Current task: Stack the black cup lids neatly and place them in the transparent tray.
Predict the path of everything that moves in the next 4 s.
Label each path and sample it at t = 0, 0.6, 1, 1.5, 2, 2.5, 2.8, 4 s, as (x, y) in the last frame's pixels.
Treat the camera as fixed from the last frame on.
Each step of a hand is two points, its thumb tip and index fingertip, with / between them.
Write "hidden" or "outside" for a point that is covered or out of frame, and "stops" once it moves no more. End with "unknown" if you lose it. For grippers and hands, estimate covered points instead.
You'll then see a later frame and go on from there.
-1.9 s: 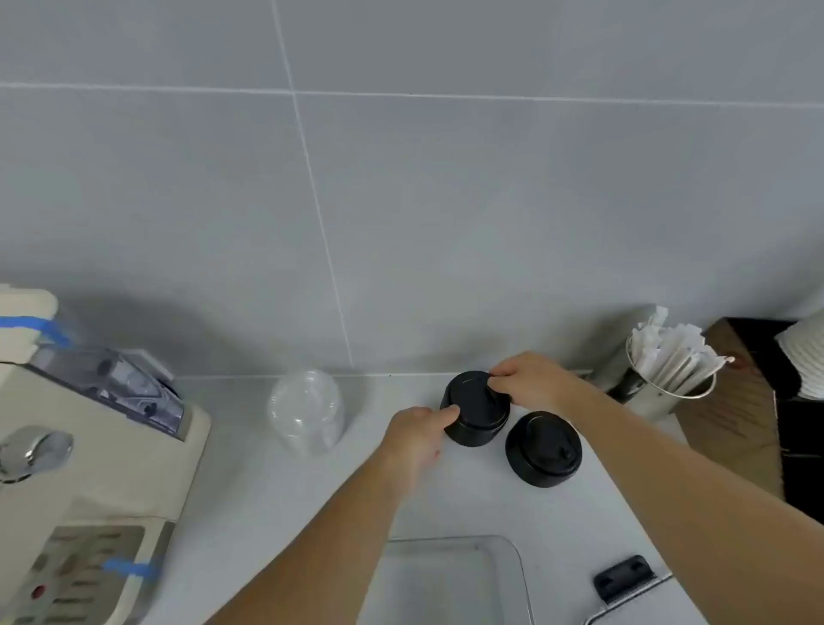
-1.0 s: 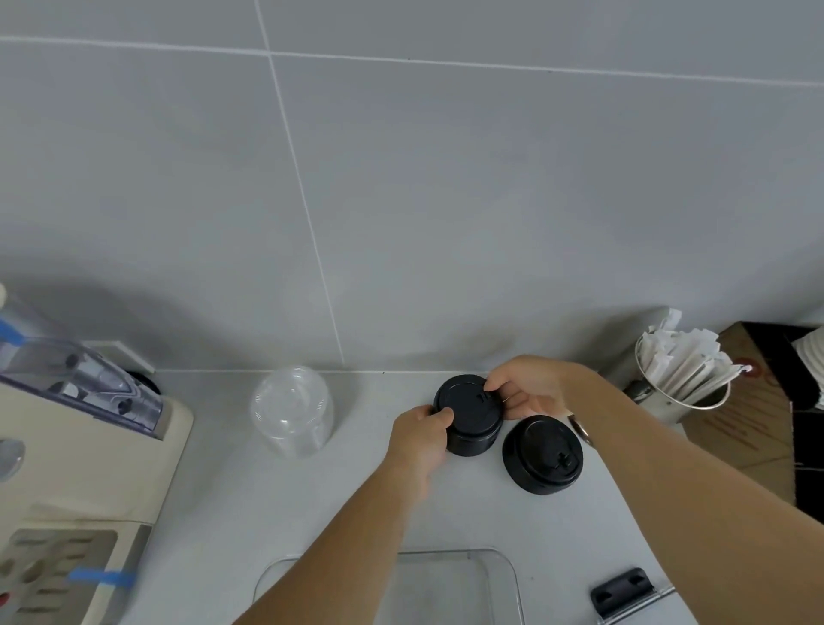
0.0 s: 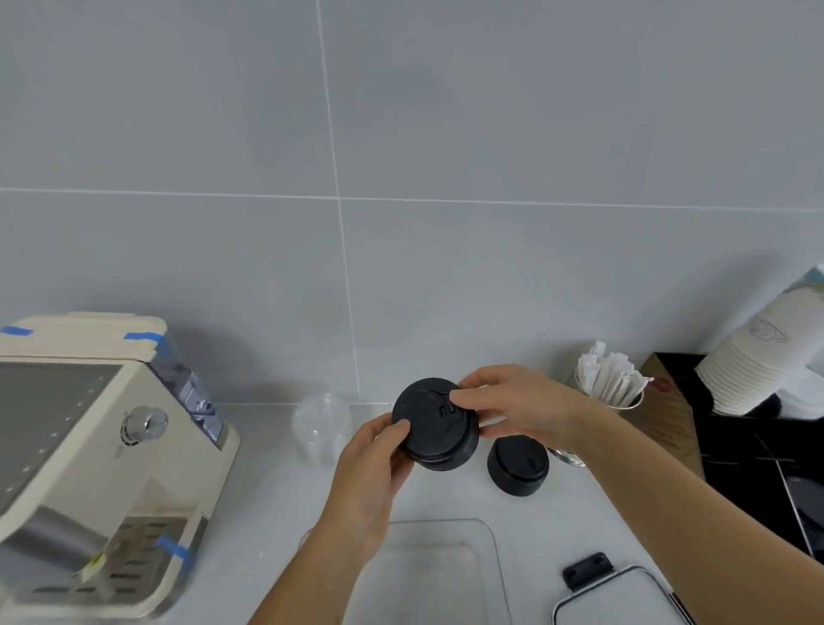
stack of black cup lids: (435, 424) (433, 523) (429, 579) (412, 592) (404, 590) (420, 580) (431, 580) (460, 578)
left hand: (406, 425)/(415, 415) (397, 531)/(404, 518) (399, 567)/(411, 561) (402, 585)/(398, 583) (412, 588)/(376, 563) (408, 585)/(394, 541) (428, 589)/(430, 556) (436, 554)/(462, 561)
right hand: (452, 399)/(450, 402) (435, 501)/(442, 491) (431, 560)/(439, 541) (432, 568)/(426, 558) (413, 622)/(424, 563) (443, 597)/(429, 557) (448, 599)/(441, 557) (503, 596)/(494, 561)

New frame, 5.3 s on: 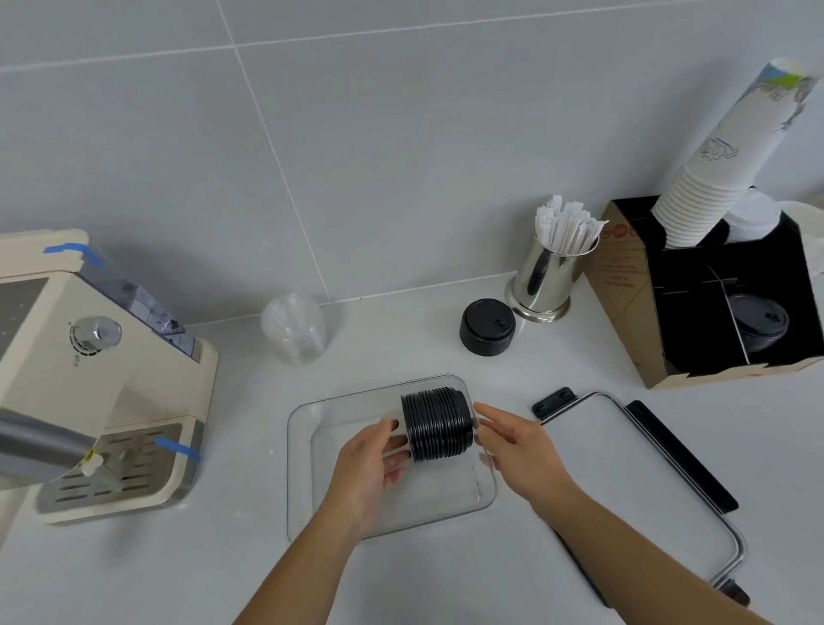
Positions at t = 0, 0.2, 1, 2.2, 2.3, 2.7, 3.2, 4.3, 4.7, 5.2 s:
stack of black cup lids: (488, 327) (488, 327) (488, 327) (486, 320) (484, 318) (474, 326) (441, 360) (443, 474) (444, 476) (449, 478)
left hand: (386, 421)/(402, 425) (376, 415)/(394, 419) (450, 302)/(448, 312) (473, 318)/(463, 310) (470, 317)/(459, 308) (454, 336)/(442, 318) (410, 387)/(398, 350) (412, 432)/(422, 454) (432, 453)/(437, 463) (445, 471)/(440, 470)
right hand: (479, 430)/(462, 404) (485, 411)/(479, 399) (519, 322)/(521, 325) (508, 309)/(510, 303) (507, 307)/(508, 300) (503, 317)/(502, 305) (471, 359)/(470, 321) (470, 490)/(445, 437) (464, 488)/(443, 437) (471, 478)/(455, 441)

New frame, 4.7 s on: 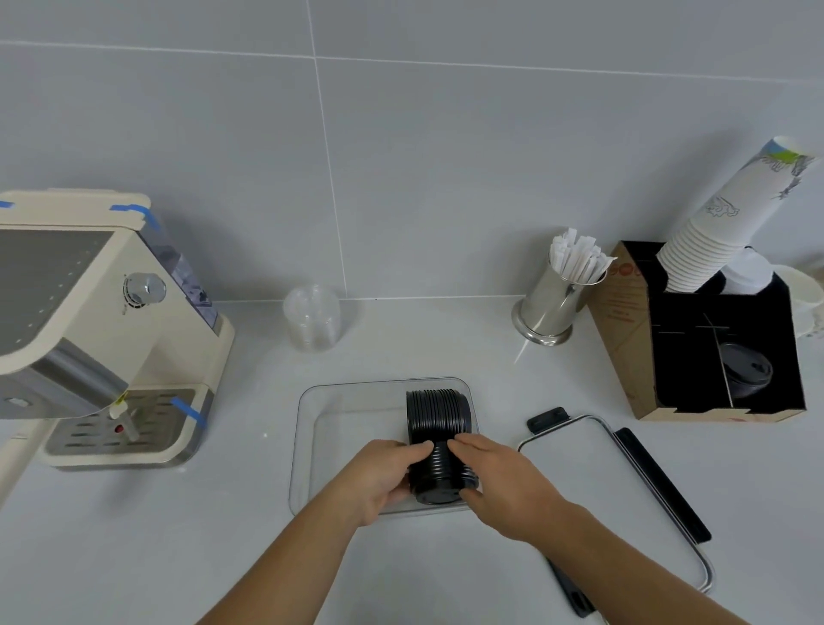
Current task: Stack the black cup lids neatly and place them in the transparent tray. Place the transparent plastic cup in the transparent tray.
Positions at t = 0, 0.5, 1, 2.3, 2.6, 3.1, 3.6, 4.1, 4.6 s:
transparent plastic cup: (313, 316) (313, 316) (313, 316) (313, 316) (313, 316) (312, 314) (318, 316) (317, 302) (328, 354)
left hand: (433, 445)/(435, 456) (442, 465)/(436, 465) (429, 448)/(424, 462) (264, 362)/(267, 367) (283, 315)/(281, 324) (299, 318)/(301, 319) (304, 317)/(303, 323) (303, 315)/(290, 317) (326, 374)/(296, 365)
right hand: (459, 482)/(444, 433) (467, 474)/(458, 435) (480, 455)/(484, 472) (382, 314)/(378, 318) (347, 308)/(349, 309) (325, 312)/(321, 311) (331, 312)/(328, 313) (332, 295)/(327, 287) (342, 339)/(332, 329)

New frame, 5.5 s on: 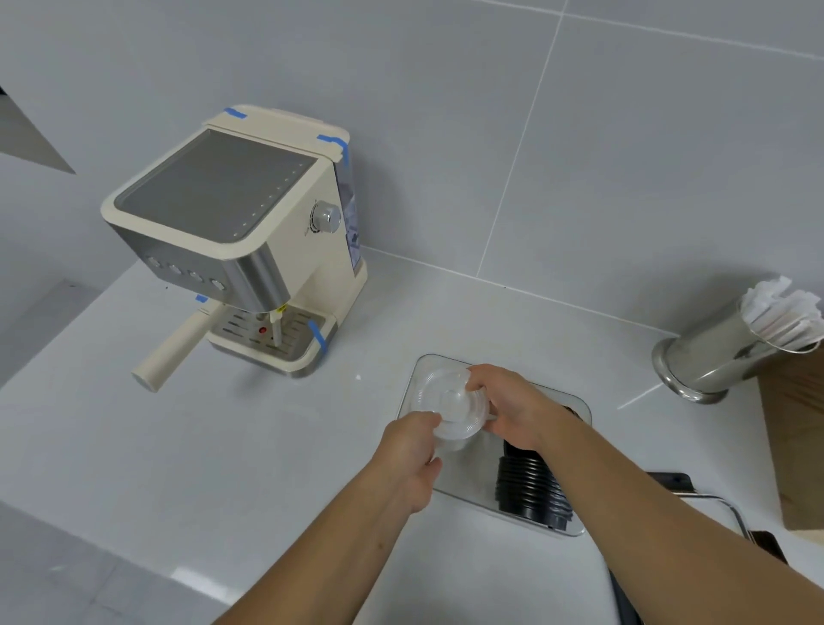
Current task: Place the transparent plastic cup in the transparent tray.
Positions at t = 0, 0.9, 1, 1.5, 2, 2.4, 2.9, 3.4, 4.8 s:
left hand: (443, 420)/(430, 419) (439, 426)/(426, 423) (442, 427)/(426, 430) (396, 430)/(398, 421) (394, 438)/(407, 445) (396, 439)/(414, 430) (405, 432)/(384, 398) (521, 466)/(489, 473) (538, 486)/(515, 477)
right hand: (466, 393)/(454, 383) (461, 400)/(458, 397) (461, 400)/(461, 396) (452, 425)/(455, 425) (449, 422)/(448, 403) (452, 421)/(447, 405) (465, 440)/(479, 457) (540, 506)/(545, 458) (553, 529)/(553, 485)

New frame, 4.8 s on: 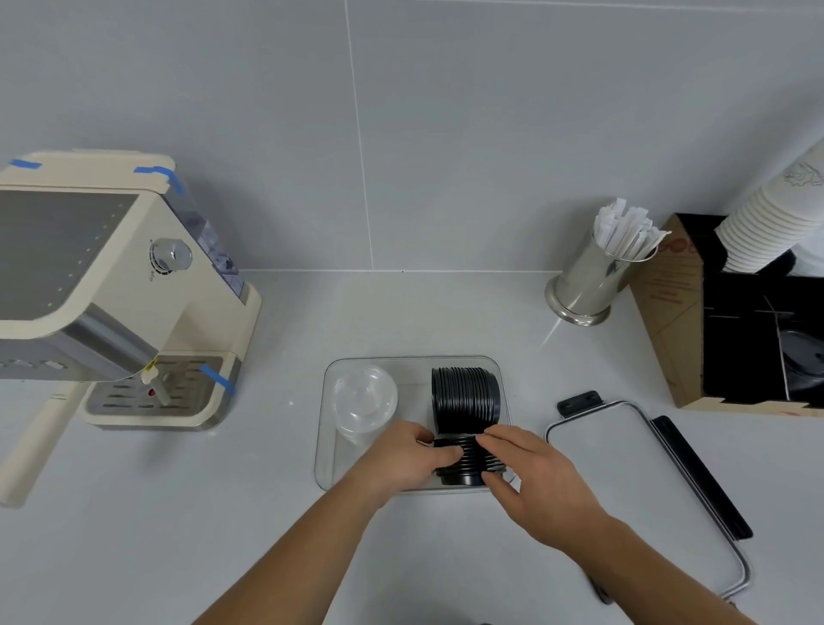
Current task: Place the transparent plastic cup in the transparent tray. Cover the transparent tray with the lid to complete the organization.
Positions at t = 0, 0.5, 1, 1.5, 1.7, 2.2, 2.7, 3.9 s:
clear tray lid with black latches: (646, 499) (646, 499) (646, 499) (646, 499) (646, 499) (646, 499) (646, 499) (627, 511)
left hand: (465, 450)/(446, 448) (439, 394)/(438, 431) (454, 388)/(460, 413) (448, 390)/(460, 409) (444, 389)/(457, 410) (446, 412)/(450, 431) (475, 434)/(494, 444) (576, 398)/(559, 381)
right hand: (488, 484)/(478, 444) (479, 412)/(474, 379) (472, 417)/(470, 390) (471, 405)/(466, 377) (473, 404)/(466, 376) (501, 407)/(491, 378) (642, 468)/(623, 461) (754, 610)/(755, 612)

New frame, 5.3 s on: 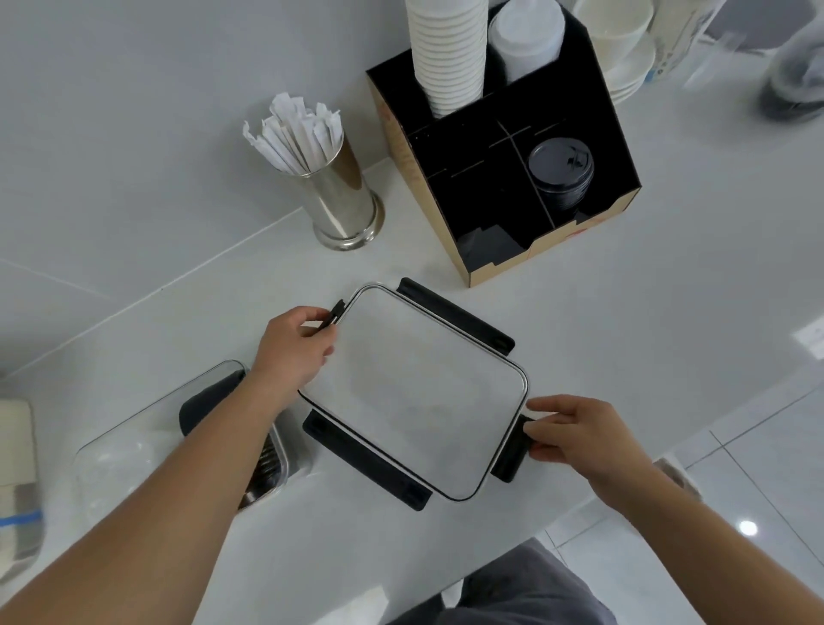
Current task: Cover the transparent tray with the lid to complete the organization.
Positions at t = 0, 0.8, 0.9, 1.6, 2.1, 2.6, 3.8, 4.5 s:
clear tray lid with black latches: (413, 392) (231, 403) (212, 409) (57, 426) (38, 450) (84, 466) (138, 441) (176, 446)
left hand: (336, 327)/(335, 316) (91, 402)/(87, 394) (73, 417)/(72, 409) outside outside outside outside (44, 516)/(38, 499)
right hand: (525, 428)/(524, 410) (328, 381)/(318, 379) (307, 388)/(301, 388) (161, 379)/(141, 389) (173, 384)/(120, 391) (207, 384)/(116, 399) (191, 391)/(188, 352) (225, 408)/(224, 369)

